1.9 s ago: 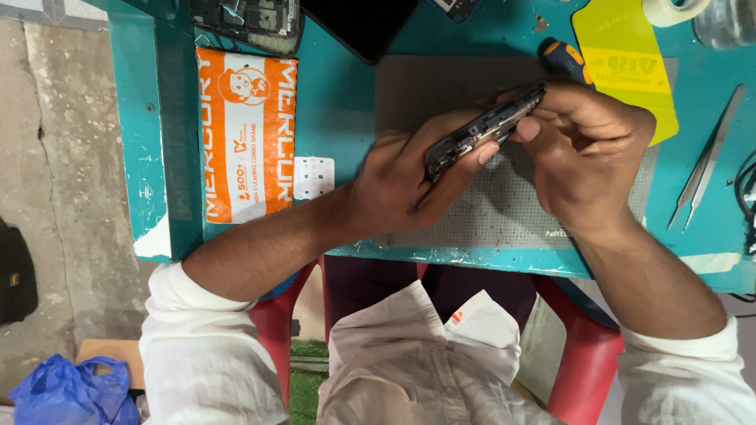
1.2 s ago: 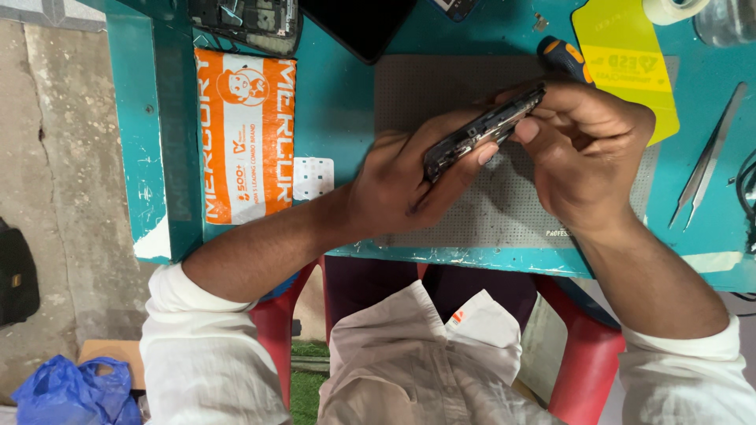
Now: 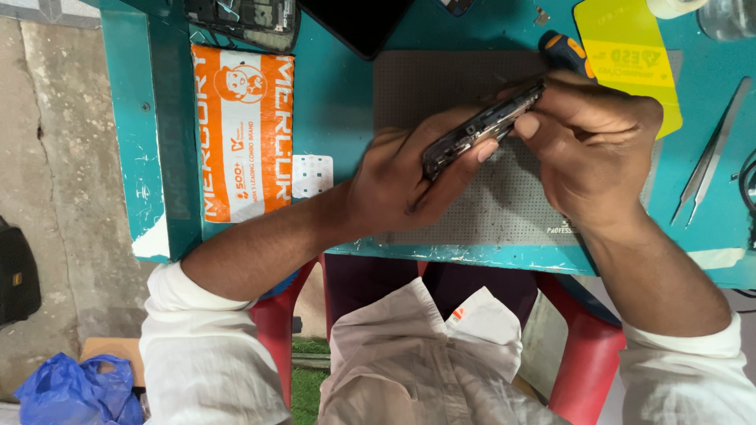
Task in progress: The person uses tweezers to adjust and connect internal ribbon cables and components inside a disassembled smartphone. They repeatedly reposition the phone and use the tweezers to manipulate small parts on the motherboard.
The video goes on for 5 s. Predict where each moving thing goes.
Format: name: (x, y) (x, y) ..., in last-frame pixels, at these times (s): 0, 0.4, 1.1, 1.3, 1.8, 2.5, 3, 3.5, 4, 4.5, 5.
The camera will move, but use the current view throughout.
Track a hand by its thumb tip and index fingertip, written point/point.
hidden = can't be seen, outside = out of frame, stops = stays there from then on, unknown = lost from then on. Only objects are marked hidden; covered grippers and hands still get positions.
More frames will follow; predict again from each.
disassembled smartphone: (482, 128) (482, 128) (465, 117) (480, 108) (500, 92) (501, 93) (488, 97) (494, 96) (490, 97) (491, 98) (485, 101)
left hand: (485, 157)/(486, 116) (484, 156)/(484, 112) (473, 133)/(471, 102) (488, 119)/(478, 79) (471, 107)/(472, 68) (488, 128)/(490, 111) (492, 129)/(478, 110) (482, 144)/(485, 117) (485, 131)/(492, 118) (493, 133)/(493, 120) (491, 131)/(483, 127)
right hand: (519, 120)/(520, 94) (519, 116)/(519, 90) (488, 142)/(487, 94) (484, 137)/(484, 101) (500, 99)/(513, 67) (494, 102)/(506, 71) (488, 111)/(498, 77) (494, 106)/(502, 82) (491, 108)/(500, 80) (492, 108)/(501, 76) (486, 113)/(493, 73)

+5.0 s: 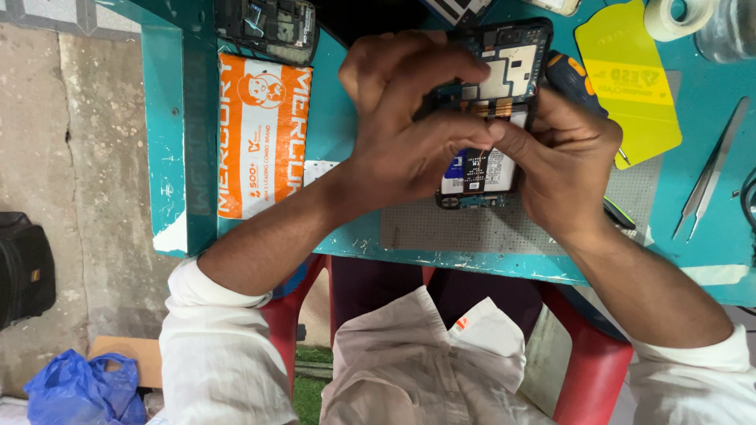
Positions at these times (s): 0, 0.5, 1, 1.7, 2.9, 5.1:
disassembled smartphone: (490, 113) (504, 105) (500, 107) (494, 115) (492, 115) (509, 101)
left hand: (495, 141)/(488, 136) (497, 152)/(489, 136) (492, 143)/(498, 126) (493, 130)/(495, 122) (492, 138)/(490, 126) unknown
right hand: (491, 126)/(498, 89) (502, 120)/(511, 90) (500, 122)/(509, 94) (492, 125)/(494, 90) (495, 126)/(501, 95) (519, 102)/(519, 86)

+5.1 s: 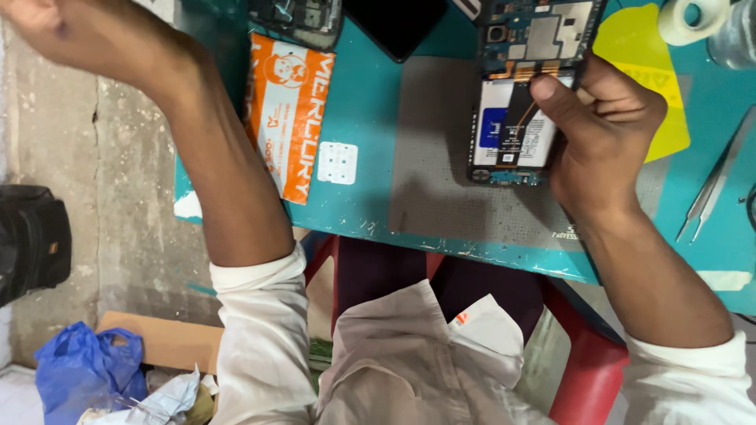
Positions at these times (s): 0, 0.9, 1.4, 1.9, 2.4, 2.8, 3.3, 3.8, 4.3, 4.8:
disassembled smartphone: (528, 83) (525, 108) (535, 113) (538, 115) (537, 116) (536, 112) (512, 95) (511, 107) (513, 106) (510, 114)
right hand: (538, 83)/(539, 68) (587, 116)/(555, 89) (584, 123)/(556, 103) (582, 124)/(557, 103) (585, 125)/(560, 107) (583, 117)/(558, 120) (564, 105)/(554, 80) (563, 100)/(556, 84) (551, 102)/(548, 82) (546, 108)/(554, 113)

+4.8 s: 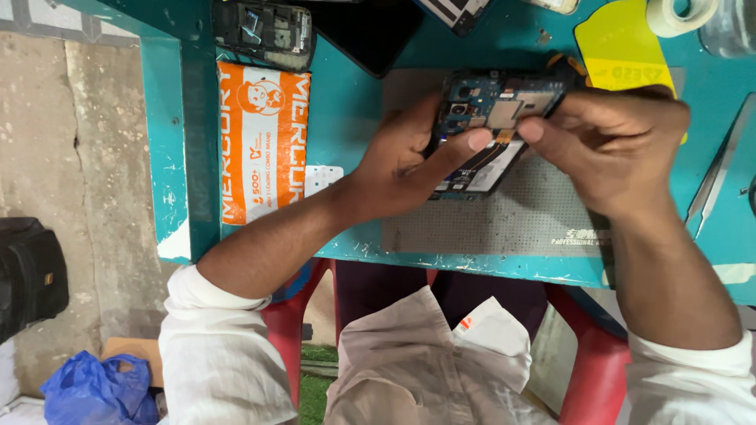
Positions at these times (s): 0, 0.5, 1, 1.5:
disassembled smartphone: (494, 130) (463, 115) (457, 106) (470, 129)
green and black cleaning brush: (631, 214) (631, 214) (534, 141) (571, 102)
left hand: (483, 143)/(494, 108) (459, 95)/(479, 72) (465, 84)/(470, 67) (493, 113)/(488, 100)
right hand: (531, 121)/(540, 125) (680, 50)/(667, 61) (535, 150)/(550, 125) (568, 114)/(585, 88)

